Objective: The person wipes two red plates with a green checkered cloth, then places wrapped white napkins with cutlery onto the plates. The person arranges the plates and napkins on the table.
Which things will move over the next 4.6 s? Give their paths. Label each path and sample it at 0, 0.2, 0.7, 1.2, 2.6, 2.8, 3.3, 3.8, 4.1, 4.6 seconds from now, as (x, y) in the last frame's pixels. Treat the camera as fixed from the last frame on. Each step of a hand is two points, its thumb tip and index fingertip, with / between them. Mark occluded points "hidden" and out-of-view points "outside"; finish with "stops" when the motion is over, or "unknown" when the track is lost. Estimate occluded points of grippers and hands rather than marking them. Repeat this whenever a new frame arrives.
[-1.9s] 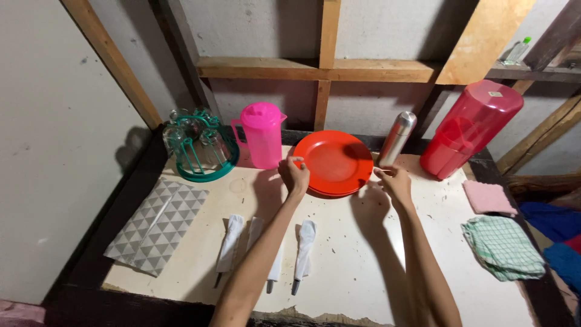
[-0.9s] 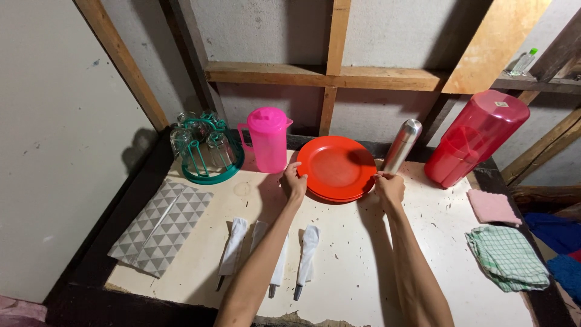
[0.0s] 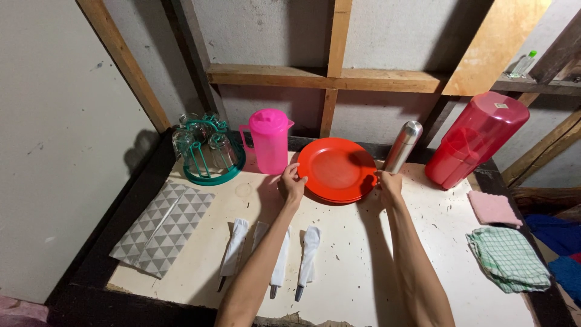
red plate: (337, 169) (337, 169) (337, 169) (336, 169) (342, 175) (357, 177) (404, 206) (409, 224) (404, 226) (404, 231)
green checkered cloth: (508, 259) (508, 259) (508, 259) (508, 259) (508, 259) (508, 259) (508, 259) (508, 259) (501, 251) (493, 239)
left hand: (306, 177)/(300, 165) (307, 179)/(300, 167) (307, 178)/(298, 166) (304, 179)/(291, 165) (312, 175)/(299, 160) (320, 169)/(306, 155) (354, 182)/(350, 175) (365, 193)/(362, 186) (364, 195)/(360, 189) (364, 200)/(361, 193)
right hand: (377, 171)/(379, 172) (377, 172)/(379, 173) (377, 172)/(379, 173) (376, 173)/(377, 171) (379, 187)/(378, 185) (391, 198)/(393, 195) (465, 200)/(461, 194) (517, 245)/(543, 245) (510, 251)/(531, 253) (508, 228)/(505, 232)

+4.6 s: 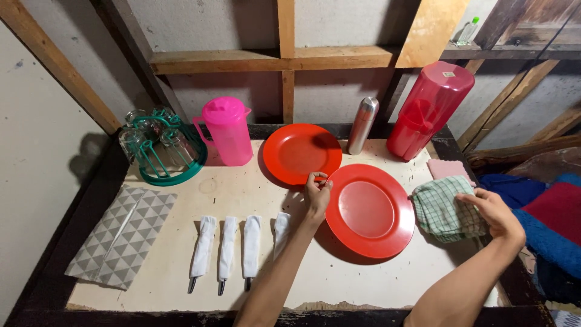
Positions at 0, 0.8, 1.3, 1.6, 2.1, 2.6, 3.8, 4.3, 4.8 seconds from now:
green checkered cloth: (447, 209) (403, 199) (391, 195) (405, 173) (385, 174) (386, 165) (363, 199) (372, 183) (383, 181)
left hand: (329, 184)/(325, 178) (328, 188)/(323, 179) (330, 188)/(324, 179) (329, 191)/(323, 180) (328, 192)/(324, 182) (330, 196)/(327, 187) stops
right hand: (461, 195)/(459, 199) (406, 189)/(423, 191) (396, 186)/(399, 184) (410, 166)/(419, 163) (392, 168)/(402, 164) (394, 176)/(399, 165) (371, 228)/(357, 208) (365, 205)/(363, 184) (372, 196)/(369, 173)

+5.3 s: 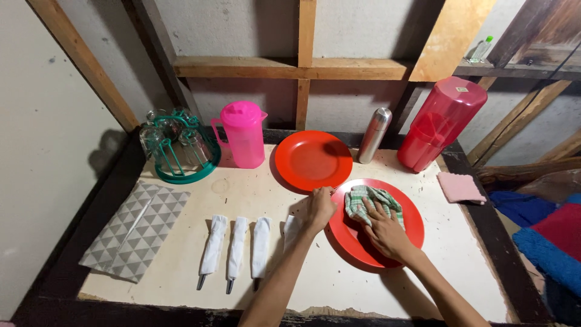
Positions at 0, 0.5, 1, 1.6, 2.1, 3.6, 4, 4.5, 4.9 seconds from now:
green checkered cloth: (372, 205) (398, 196) (398, 195) (384, 210) (402, 193) (404, 187) (392, 201) (397, 193) (402, 188)
left hand: (334, 205)/(334, 195) (334, 206)/(332, 200) (341, 208)/(340, 187) (346, 204)/(345, 187) (346, 208)/(344, 189) (349, 205)/(347, 193) (350, 204)/(346, 193) stops
right hand: (367, 227)/(356, 210) (386, 215)/(384, 196) (387, 214)/(384, 194) (377, 230)/(369, 216) (389, 212)/(391, 199) (389, 204)/(392, 186) (381, 222)/(381, 208) (387, 215)/(389, 203) (387, 208)/(391, 196)

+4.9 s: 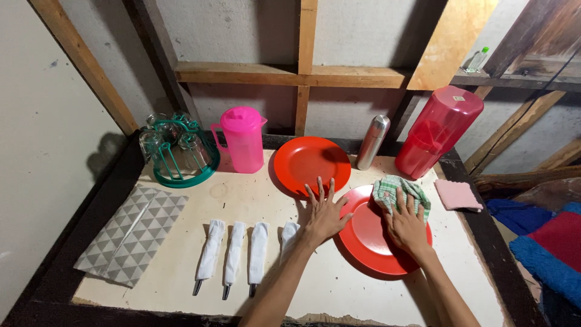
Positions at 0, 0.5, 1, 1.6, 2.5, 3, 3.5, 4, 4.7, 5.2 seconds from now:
green checkered cloth: (401, 195) (387, 210) (402, 197) (390, 205) (397, 194) (394, 198) (392, 211) (411, 198) (402, 217) (408, 200)
right hand: (386, 215)/(390, 202) (380, 232)/(376, 216) (391, 216)/(394, 200) (382, 227)/(379, 211) (380, 213)/(386, 192) (380, 216)/(382, 203) (385, 232)/(381, 214) (398, 216)/(401, 204) (394, 238)/(390, 218) (402, 221)/(399, 207)

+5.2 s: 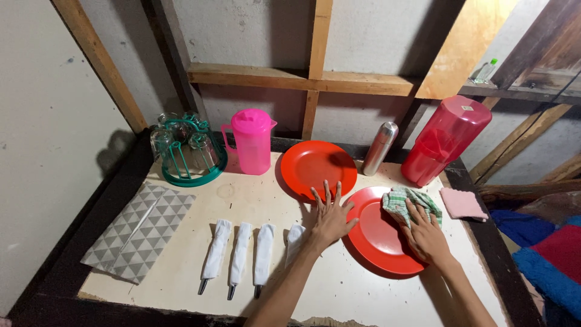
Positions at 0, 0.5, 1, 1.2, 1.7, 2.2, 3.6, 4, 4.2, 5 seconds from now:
green checkered cloth: (411, 206) (410, 213) (410, 218) (418, 211) (422, 206) (396, 222) (394, 218) (404, 213) (410, 201) (418, 200)
left hand: (356, 218)/(350, 208) (356, 218)/(354, 207) (358, 221)/(355, 204) (362, 227)/(356, 209) (360, 223)/(355, 216) (357, 217)/(358, 206) (360, 218)/(358, 208) (360, 222)/(356, 209) (364, 227)/(357, 212) (365, 231)/(358, 213)
right hand: (404, 227)/(402, 213) (398, 232)/(400, 219) (400, 238)/(400, 220) (406, 231)/(412, 220) (408, 225)/(413, 215) (392, 246)/(385, 228) (386, 242)/(381, 225) (392, 232)/(393, 217) (393, 218)/(401, 207) (400, 213)/(407, 202)

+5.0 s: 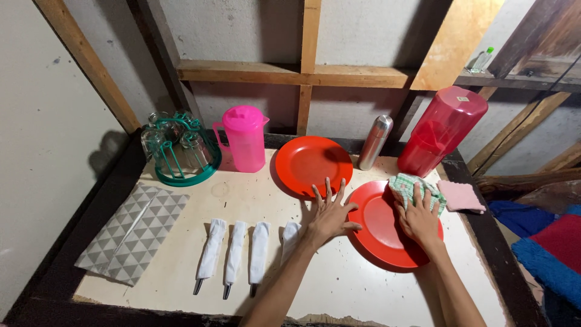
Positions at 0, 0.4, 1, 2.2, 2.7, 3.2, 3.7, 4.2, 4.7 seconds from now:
green checkered cloth: (417, 193) (404, 197) (406, 199) (397, 201) (423, 196) (412, 199) (403, 201) (418, 198) (395, 207)
left hand: (363, 226)/(356, 208) (362, 226)/(358, 208) (358, 229)/(355, 210) (362, 236)/(357, 212) (359, 236)/(358, 216) (359, 240)/(361, 224) (361, 247)/(360, 227) (362, 246)/(361, 218) (364, 247)/(361, 219)
right hand: (399, 206)/(406, 195) (391, 216)/(389, 198) (394, 216)/(393, 200) (389, 219)/(386, 206) (412, 212)/(412, 199) (402, 217)/(399, 202) (399, 219)/(392, 206) (407, 216)/(409, 205) (391, 224)/(383, 215)

